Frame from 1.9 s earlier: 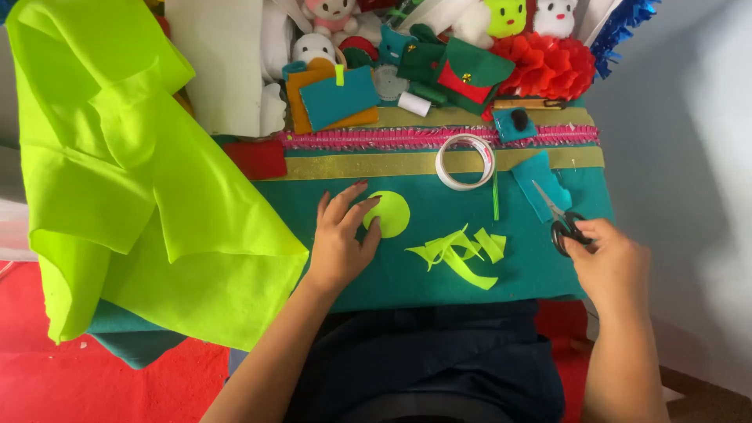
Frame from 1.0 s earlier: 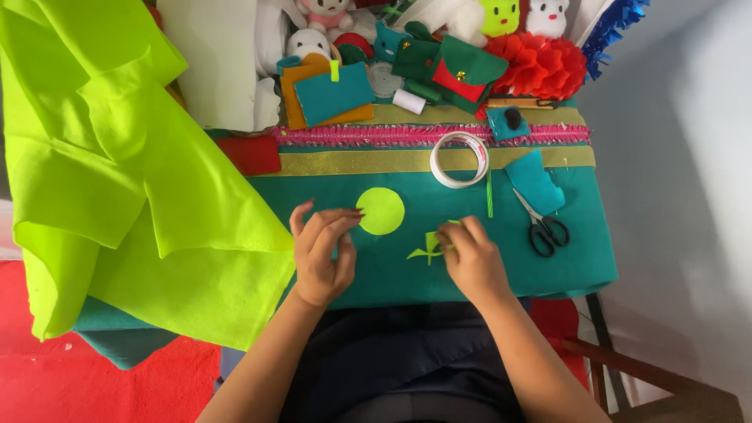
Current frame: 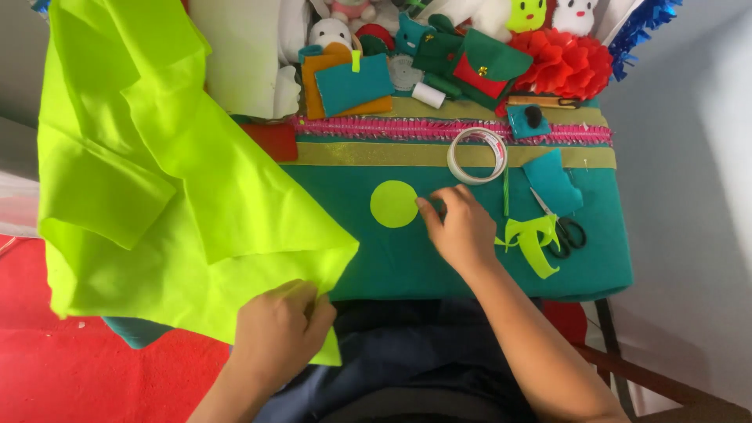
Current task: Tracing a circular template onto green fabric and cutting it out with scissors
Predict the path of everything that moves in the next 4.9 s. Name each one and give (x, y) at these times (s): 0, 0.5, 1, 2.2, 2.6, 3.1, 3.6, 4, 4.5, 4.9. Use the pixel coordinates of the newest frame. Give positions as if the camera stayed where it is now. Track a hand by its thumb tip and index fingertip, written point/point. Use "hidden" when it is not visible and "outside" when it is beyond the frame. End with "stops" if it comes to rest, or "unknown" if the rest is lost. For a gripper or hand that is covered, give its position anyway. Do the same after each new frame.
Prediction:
large lime green fabric sheet: (170, 188) (180, 193) (204, 206) (226, 205) (229, 205) (226, 206) (224, 200) (239, 187) (245, 182) (244, 182)
lime green fabric circle: (394, 204) (390, 205) (396, 142) (396, 142) (396, 142) (396, 142) (396, 142) hidden hidden hidden
white tape roll: (477, 156) (477, 156) (477, 156) (498, 206) (429, 252) (428, 252) (473, 242) (538, 182) (548, 156) (509, 170)
left hand: (320, 300)/(297, 325) (375, 306)/(352, 327) (432, 290)/(436, 274) (408, 147)/(406, 147) (445, 141)/(436, 130) (238, 168)/(221, 164) (328, 126)/(326, 146) (329, 70)/(307, 114) (349, 65)/(335, 102) (338, 69)/(329, 92)
right hand: (419, 202)/(432, 200) (393, 195)/(410, 182) (425, 129)/(429, 119) (490, 240)/(506, 233) (431, 286)/(443, 274) (427, 288)/(442, 267) (460, 273)/(481, 265) (520, 216)/(540, 210) (473, 218)/(523, 178) (457, 219)/(498, 185)

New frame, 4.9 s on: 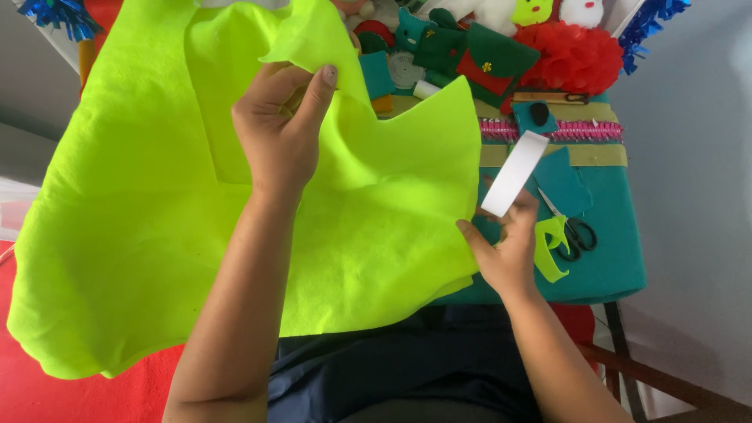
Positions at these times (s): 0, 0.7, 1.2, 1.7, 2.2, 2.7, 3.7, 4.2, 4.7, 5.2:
large lime green fabric sheet: (235, 194) (239, 185) (246, 188) (258, 191) (258, 187) (256, 190) (265, 195) (275, 218) (278, 241) (282, 239)
white tape roll: (515, 174) (456, 187) (575, 183) (545, 175) (499, 157) (499, 157) (573, 145) (536, 162) (475, 239) (472, 232)
left hand: (331, 73)/(323, 97) (376, 125)/(370, 123) (426, 287)/(437, 291) (454, 340)/(457, 302) (444, 323)/(444, 329) (449, 334)/(448, 322) (442, 358)/(482, 301) outside/(496, 369) (452, 407)/(485, 387) (467, 346)/(474, 328)
right hand: (460, 224)/(503, 188) (455, 222)/(463, 212) (559, 228)/(572, 220) (546, 216)/(556, 198) (532, 201)/(549, 176) (566, 213)/(572, 201) (560, 187)/(561, 177) (523, 209)/(527, 192) (473, 273)/(475, 262) (546, 240)/(544, 230)

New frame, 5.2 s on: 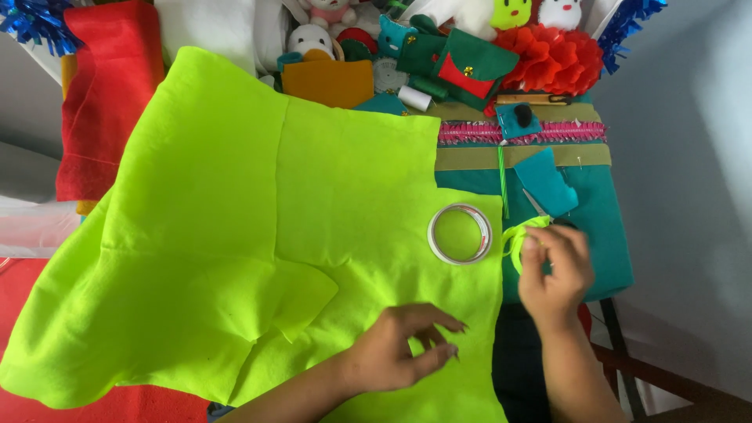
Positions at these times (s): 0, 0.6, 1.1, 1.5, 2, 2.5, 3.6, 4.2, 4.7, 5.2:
green pen: (503, 181) (501, 166) (524, 161) (479, 168) (569, 191) (505, 213) (505, 231) (501, 232) (505, 237) (530, 242)
left hand: (454, 348)/(461, 330) (466, 264)/(460, 198) (458, 262)/(459, 197) (461, 258)/(458, 190) (464, 257)/(451, 193) (464, 255)/(449, 192) (442, 224)/(449, 218) (439, 222)/(443, 210) (443, 228)/(447, 229) (437, 217)/(441, 218)
right hand: (532, 240)/(529, 230) (501, 181)/(509, 162) (537, 165)/(510, 143) (482, 191)/(486, 153) (554, 184)/(541, 178) (489, 207)/(483, 207) (502, 229)/(482, 223) (503, 229)/(482, 222) (498, 233)/(481, 232) (528, 234)/(508, 236)

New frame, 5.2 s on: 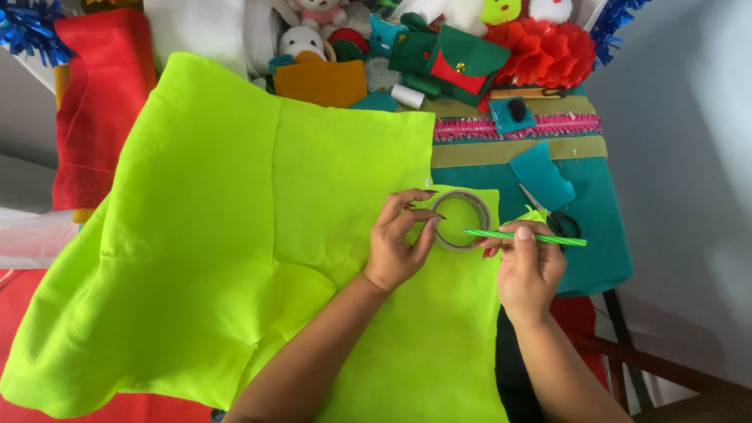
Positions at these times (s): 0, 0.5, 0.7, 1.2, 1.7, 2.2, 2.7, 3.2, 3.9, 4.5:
green pen: (525, 237) (489, 232) (479, 231) (449, 237) (590, 202) (649, 210) (704, 222) (492, 224) (471, 221) (470, 216)
left hand: (433, 216)/(436, 217) (441, 225)/(437, 207) (434, 228)/(440, 208) (410, 225)/(446, 210) (437, 218)/(436, 214) (444, 226)/(434, 216) (472, 257)/(440, 187) (464, 252)/(442, 194) (471, 255)/(443, 196) (463, 251)/(443, 194)
right hand: (525, 230)/(504, 232) (459, 240)/(451, 227) (446, 234)/(439, 226) (451, 215)/(451, 217) (601, 211)/(599, 201) (598, 221)/(616, 221) (708, 207)/(662, 197) (478, 214)/(474, 213) (453, 213)/(454, 209) (454, 217)/(458, 233)

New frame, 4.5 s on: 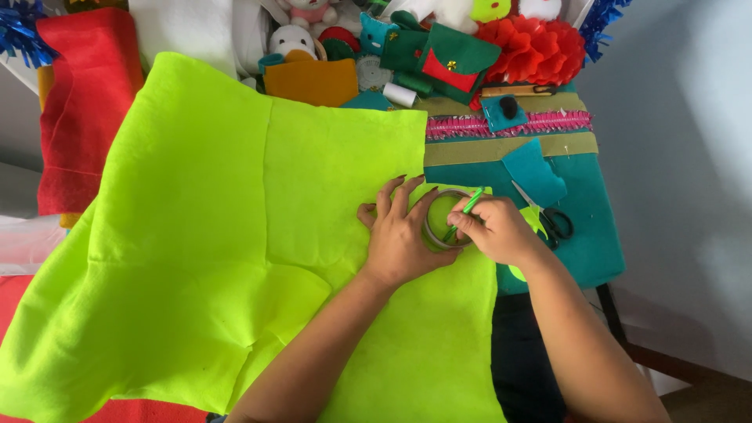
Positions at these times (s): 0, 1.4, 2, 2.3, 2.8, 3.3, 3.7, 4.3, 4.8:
white tape roll: (450, 219) (450, 219) (450, 219) (450, 219) (450, 219) (456, 197) (482, 130) (471, 137) (471, 137)
green pen: (465, 213) (482, 211) (448, 204) (464, 190) (523, 174) (490, 215) (495, 154) (501, 123) (497, 127)
left hand: (459, 249)/(437, 192) (457, 249)/(436, 194) (457, 249)/(436, 193) (457, 248)/(434, 195) (457, 250)/(435, 193) (462, 246)/(421, 176) (384, 205)/(388, 171) (441, 224)/(438, 220) (388, 206)/(395, 211)
right hand: (449, 215)/(453, 231) (469, 214)/(472, 212) (441, 214)/(459, 235) (444, 198)/(440, 202) (502, 183)/(500, 200) (481, 224)/(474, 209) (487, 160)/(492, 148) (534, 142)/(549, 103) (553, 240)/(564, 229)

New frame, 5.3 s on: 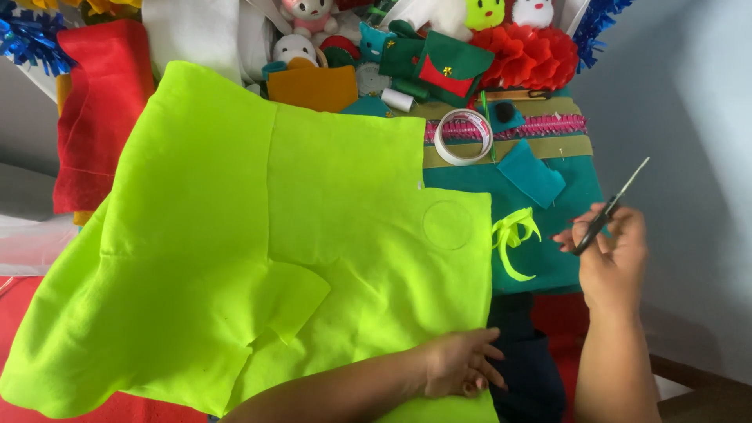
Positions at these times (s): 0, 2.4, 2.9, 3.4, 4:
black-handled scissors: (606, 211) (553, 209) stops
large lime green fabric sheet: (262, 250) (221, 245) (261, 245) (264, 235) (249, 240)
left hand: (496, 330)/(504, 360) (343, 333)/(363, 337) (459, 366)/(455, 363) (369, 317)/(383, 291) (421, 316)/(435, 311)

